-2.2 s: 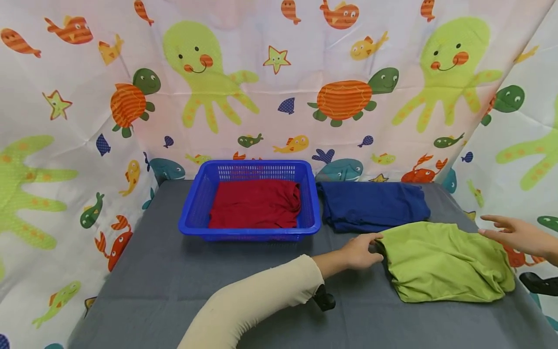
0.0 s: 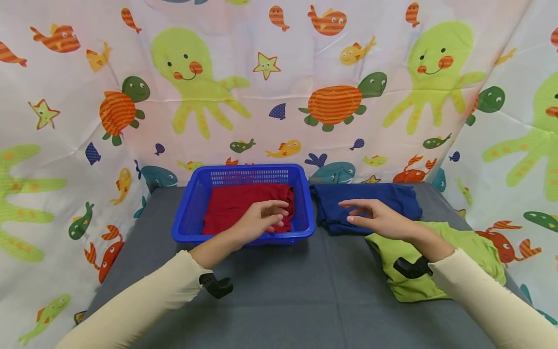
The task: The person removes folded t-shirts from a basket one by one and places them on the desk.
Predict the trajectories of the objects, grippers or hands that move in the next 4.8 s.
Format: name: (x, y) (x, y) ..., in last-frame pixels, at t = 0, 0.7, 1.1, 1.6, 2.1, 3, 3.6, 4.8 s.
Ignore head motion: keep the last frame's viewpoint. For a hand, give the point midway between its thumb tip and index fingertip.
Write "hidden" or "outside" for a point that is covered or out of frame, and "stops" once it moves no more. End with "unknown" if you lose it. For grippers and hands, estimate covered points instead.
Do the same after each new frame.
left hand: (288, 210) (260, 196) (245, 193) (230, 191) (223, 192) (220, 191) (222, 195) (226, 195)
right hand: (344, 211) (320, 205) (302, 195) (286, 192) (280, 189) (279, 189) (278, 196) (274, 198)

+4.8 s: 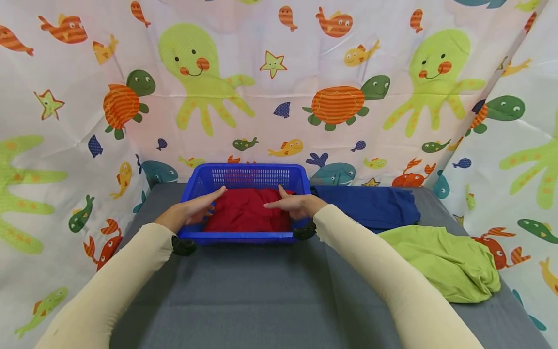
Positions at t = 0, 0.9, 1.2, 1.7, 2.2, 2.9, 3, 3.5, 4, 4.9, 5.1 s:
red folded t-shirt: (248, 210) (251, 211) (251, 212) (251, 212) (251, 211) (249, 213) (249, 213) (250, 211) (249, 210) (254, 200) (255, 196)
right hand: (275, 195) (269, 195) (274, 196) (275, 193) (277, 194) (269, 197) (268, 197) (268, 197) (269, 196) (280, 176) (282, 174)

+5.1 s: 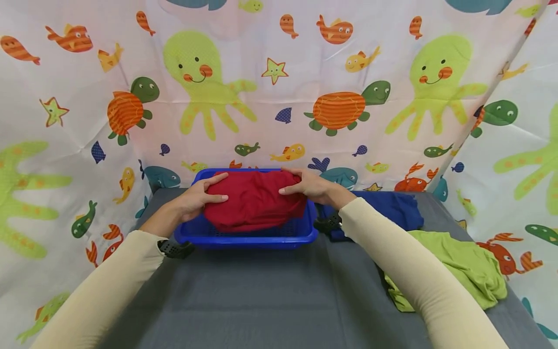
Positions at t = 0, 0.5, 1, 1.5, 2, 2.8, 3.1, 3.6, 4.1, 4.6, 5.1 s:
red folded t-shirt: (255, 201) (262, 193) (280, 190) (299, 193) (329, 203) (353, 212) (362, 217) (375, 236) (384, 256) (372, 274) (359, 283)
left hand: (232, 184) (238, 178) (252, 176) (269, 178) (292, 187) (316, 194) (324, 199) (335, 218) (344, 242) (332, 263) (320, 272)
right hand: (282, 179) (292, 172) (309, 167) (329, 169) (355, 176) (380, 187) (388, 194) (400, 213) (408, 231) (394, 248) (382, 259)

